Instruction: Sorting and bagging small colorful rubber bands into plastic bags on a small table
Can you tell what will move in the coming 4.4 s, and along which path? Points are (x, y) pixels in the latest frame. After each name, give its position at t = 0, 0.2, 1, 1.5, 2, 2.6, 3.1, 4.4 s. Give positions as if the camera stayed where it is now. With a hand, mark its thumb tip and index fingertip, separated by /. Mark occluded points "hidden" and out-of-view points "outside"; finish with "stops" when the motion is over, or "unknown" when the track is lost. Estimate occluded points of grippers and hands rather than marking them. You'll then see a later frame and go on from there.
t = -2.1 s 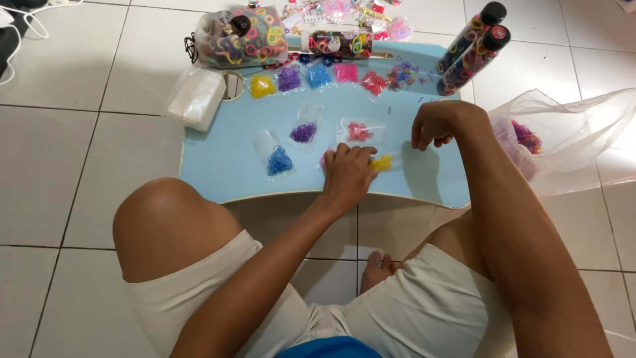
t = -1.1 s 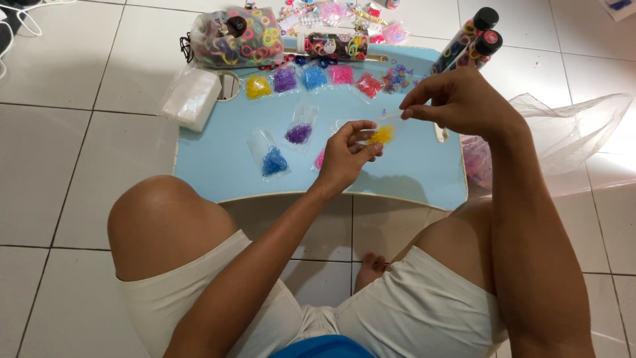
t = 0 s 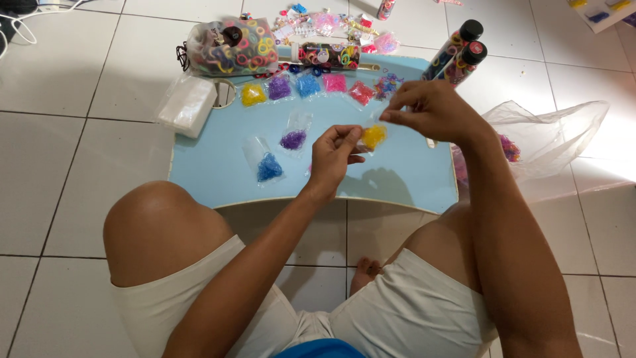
small clear bag of yellow rubber bands: (374, 135) (371, 131) (354, 114) (359, 126) (358, 146) (370, 163) (364, 164) (364, 164)
small clear bag of purple rubber bands: (294, 137) (294, 137) (294, 137) (294, 137) (294, 137) (294, 137) hidden (335, 133)
left hand: (358, 129)/(360, 128) (353, 125)/(356, 121) (354, 127)/(340, 104) (357, 135)/(347, 118) (357, 154)/(353, 138) (360, 167)/(358, 151) (304, 139)/(287, 130) (346, 140)/(335, 124)
right hand: (382, 117)/(382, 120) (382, 108)/(383, 114) (378, 119)/(380, 115) (378, 119)/(380, 118) (415, 111)/(415, 108) (412, 104)/(412, 105) (407, 111)/(405, 108) (356, 115)/(351, 111)

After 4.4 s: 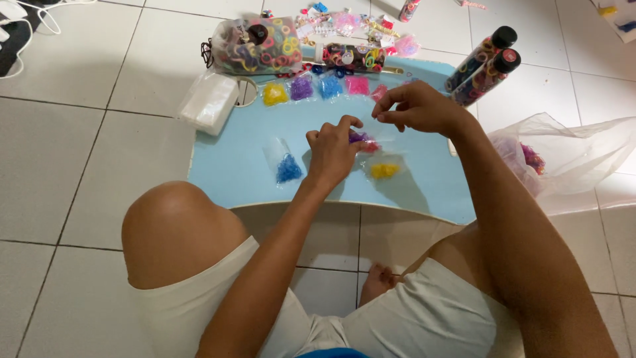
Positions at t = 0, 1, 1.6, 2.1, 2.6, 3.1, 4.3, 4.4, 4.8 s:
small clear bag of purple rubber bands: (358, 137) (372, 134) (354, 119) (350, 112) (345, 113) (347, 115) (366, 138) stops
left hand: (368, 144)/(358, 127) (376, 148)/(370, 114) (363, 124)/(356, 104) (348, 108)/(344, 96) (350, 110)/(345, 97) (354, 113)/(346, 97) (367, 137)/(370, 124) (369, 139)/(372, 124) (372, 141)/(375, 125)
right hand: (381, 120)/(376, 116) (384, 120)/(380, 119) (442, 88)/(433, 84) (440, 118)/(443, 113) (413, 124)/(417, 114) (413, 118)/(411, 111) (397, 104)/(398, 101) (395, 108)/(396, 105) (396, 104)/(395, 99)

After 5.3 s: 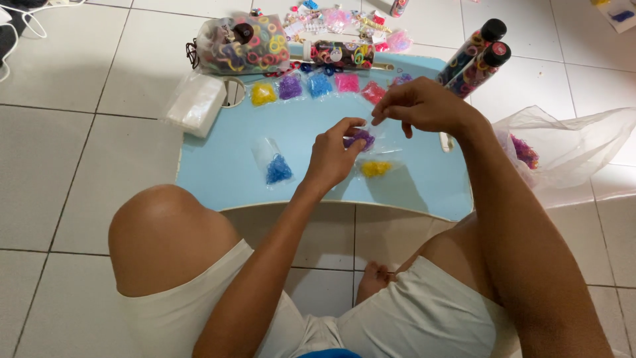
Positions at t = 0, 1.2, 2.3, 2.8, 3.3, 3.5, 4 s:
small clear bag of yellow rubber bands: (377, 168) (377, 168) (380, 171) (384, 152) (385, 156) (381, 162) (384, 170)
small clear bag of purple rubber bands: (361, 139) hidden (301, 132) stops
left hand: (362, 142)/(364, 121) (301, 135)/(295, 116) (369, 174)/(368, 163) (380, 158)/(378, 145) (384, 166)/(382, 149) (380, 172)/(381, 156) (380, 179)/(383, 163)
right hand: (385, 115)/(376, 119) (404, 121)/(410, 115) (420, 107)/(414, 105) (417, 106)/(417, 102) (406, 108)/(403, 103) (409, 105)/(404, 105) (416, 112)/(410, 109)

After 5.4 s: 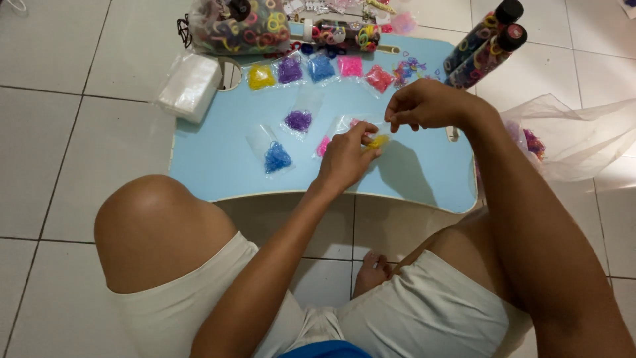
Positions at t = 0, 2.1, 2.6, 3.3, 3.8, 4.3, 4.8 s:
small clear bag of yellow rubber bands: (378, 141) (401, 129) (395, 122) (373, 128) (378, 132) stops
left hand: (378, 153)/(375, 131) (419, 240)/(448, 236) unknown
right hand: (390, 123)/(388, 125) (409, 106)/(410, 105) (409, 97)/(414, 96) (388, 89)/(392, 95) (424, 83)/(417, 78) (419, 103)/(422, 97) (416, 95)/(419, 92)

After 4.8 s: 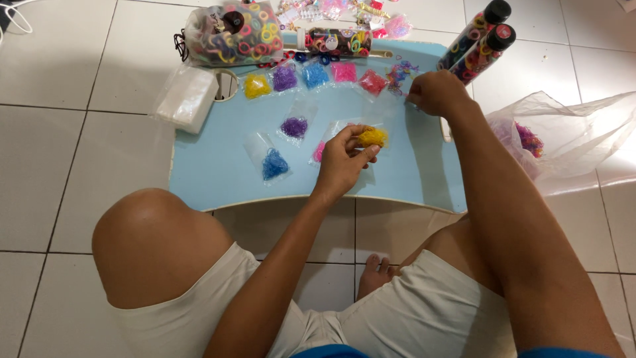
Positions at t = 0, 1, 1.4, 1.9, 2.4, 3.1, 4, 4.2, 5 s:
small clear bag of yellow rubber bands: (374, 137) (369, 143) (376, 161) (375, 162) (372, 158) (372, 158) (377, 156) (378, 156) (379, 141)
left hand: (378, 147)/(368, 128) (371, 153)/(363, 134) (376, 173)/(373, 154) (376, 175)/(373, 156) (372, 169)/(369, 151) (372, 168)/(370, 150) (373, 165)/(376, 145) (374, 167)/(378, 147) (371, 148)/(376, 125)
right hand: (411, 99)/(414, 96) (406, 109)/(412, 103) (419, 104)/(418, 94) (410, 103)/(413, 98) (410, 103)/(415, 109) (407, 114)/(412, 118) (399, 130)/(401, 133) (396, 132)/(394, 132) (394, 141)/(379, 135)

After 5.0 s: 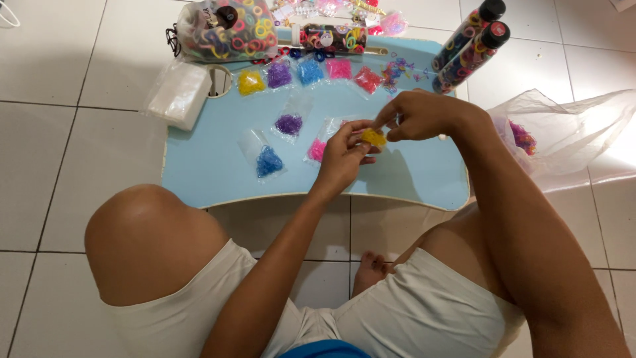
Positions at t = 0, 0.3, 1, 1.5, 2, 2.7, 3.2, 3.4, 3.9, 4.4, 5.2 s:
small clear bag of yellow rubber bands: (374, 137) (372, 132) (376, 145) (371, 151) (370, 156) stops
small clear bag of purple rubber bands: (289, 122) (289, 122) (289, 122) (289, 122) (295, 122) (337, 118) (342, 116) (345, 115) (350, 124) (352, 125) (307, 114)
left hand: (365, 144)/(371, 121) (363, 142)/(364, 123) (366, 153)/(369, 135) (362, 160)/(362, 147) (296, 128)/(279, 111) (342, 124)/(338, 106) (349, 127)/(343, 104) (352, 129)/(346, 102) (362, 133)/(358, 109) (365, 131)/(360, 112) (321, 117)/(314, 107)
right hand: (388, 137)/(374, 131) (391, 95)/(384, 102) (411, 110)/(414, 104) (404, 115)/(413, 109) (387, 108)/(399, 105) (372, 98)/(372, 95) (385, 94)/(364, 96) (390, 118)/(361, 110) (379, 130)/(353, 120) (378, 126)/(355, 115) (425, 91)/(411, 88)

